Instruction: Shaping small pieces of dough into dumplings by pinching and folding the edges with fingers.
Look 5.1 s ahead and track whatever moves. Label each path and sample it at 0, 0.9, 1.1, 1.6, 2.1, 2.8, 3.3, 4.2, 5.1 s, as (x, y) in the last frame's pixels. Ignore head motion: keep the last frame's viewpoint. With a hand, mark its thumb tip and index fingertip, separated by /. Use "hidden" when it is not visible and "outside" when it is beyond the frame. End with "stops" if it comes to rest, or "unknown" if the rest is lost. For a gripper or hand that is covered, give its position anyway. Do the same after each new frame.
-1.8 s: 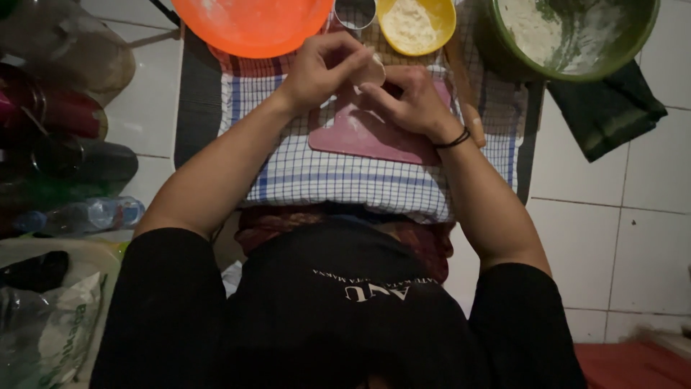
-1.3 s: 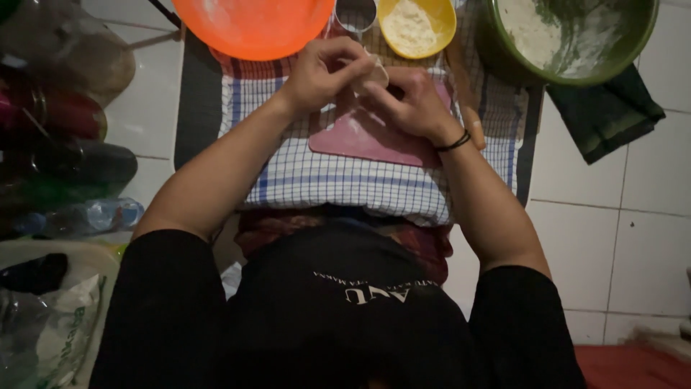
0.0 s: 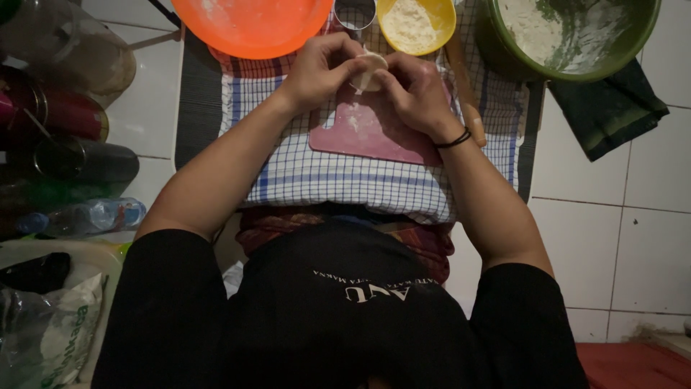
left hand: (368, 65)/(363, 65) (369, 70)/(363, 69) (365, 62)/(363, 62) (372, 75)/(366, 77) (370, 70)/(373, 67) (365, 59)/(374, 49) (367, 62)/(367, 66) (369, 74)/(364, 76) (372, 73)/(362, 80)
right hand: (381, 77)/(378, 72) (370, 88)/(370, 83) (371, 85)/(372, 87) (373, 89)/(382, 98) (369, 93)/(376, 102) (372, 83)/(368, 78) (367, 87)/(372, 88) (366, 93)/(371, 96) (364, 90)/(367, 92)

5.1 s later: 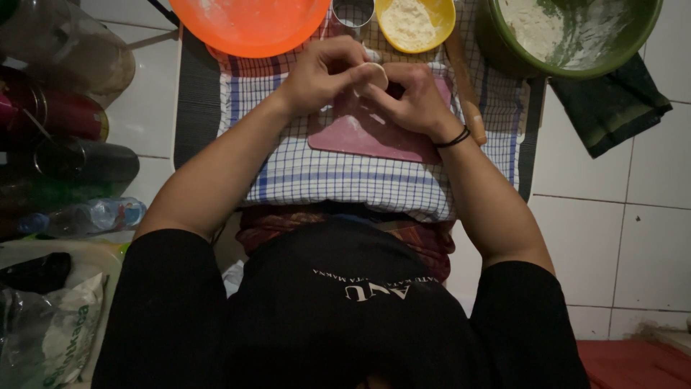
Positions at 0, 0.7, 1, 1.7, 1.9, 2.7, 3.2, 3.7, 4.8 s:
small round dough wrapper: (371, 78) (370, 77) (368, 63) (368, 66) (370, 72) (373, 81) (377, 66) (379, 72) (370, 70)
left hand: (371, 73)/(362, 80) (370, 77)/(365, 74) (370, 70)/(371, 63) (369, 67)/(371, 64) (369, 70)/(369, 74) (370, 80)/(366, 74) (369, 60)/(370, 68) (373, 70)/(375, 71) (362, 59)/(364, 64)
right hand: (364, 90)/(367, 92) (363, 95)/(356, 83) (367, 88)/(363, 88) (370, 88)/(367, 90) (366, 90)/(365, 90) (365, 101)/(358, 87) (377, 80)/(379, 89) (372, 86)/(379, 101) (372, 85)/(380, 97)

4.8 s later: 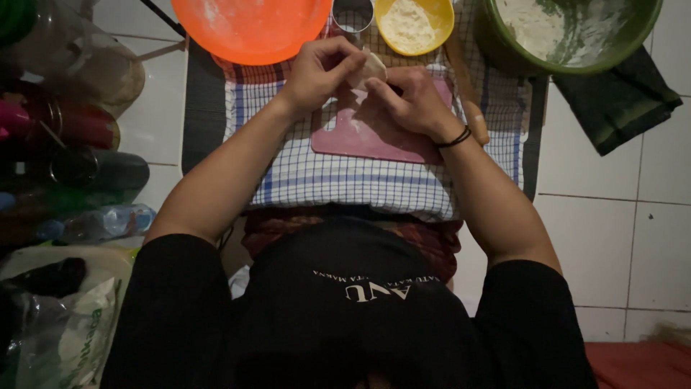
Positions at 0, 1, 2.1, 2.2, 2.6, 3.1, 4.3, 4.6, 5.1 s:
left hand: (362, 60)/(364, 65) (368, 69)/(367, 72) (370, 71)/(368, 69) (370, 72)/(368, 69) (366, 72)/(367, 68) (369, 71)/(369, 68) (366, 72)/(367, 71) (366, 71)/(366, 69) (364, 65)/(365, 65)
right hand: (372, 86)/(380, 98) (373, 84)/(376, 91) (371, 88)/(377, 100) (372, 91)/(372, 97) (366, 98)/(370, 96) (366, 93)/(370, 96) (363, 94)/(364, 96) (365, 93)/(363, 90) (367, 90)/(374, 93)

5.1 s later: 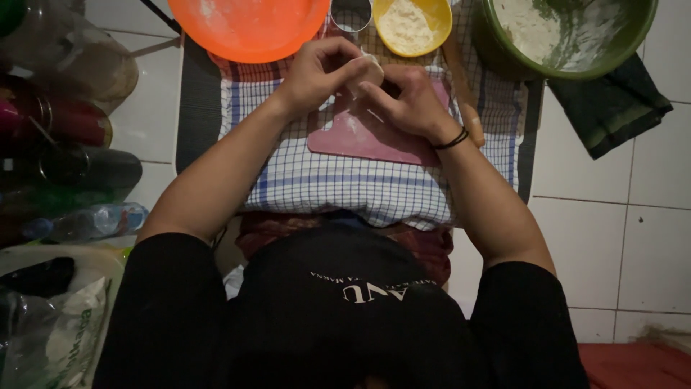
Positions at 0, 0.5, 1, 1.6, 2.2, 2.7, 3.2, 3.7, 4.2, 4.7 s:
left hand: (363, 66)/(364, 65) (363, 69)/(362, 68) (366, 70)/(368, 67) (369, 75)/(366, 75) (365, 71)/(363, 73) (368, 73)/(367, 77) (362, 63)/(365, 68) (366, 75)/(362, 83) (368, 81)/(363, 92) (369, 81)/(359, 101)

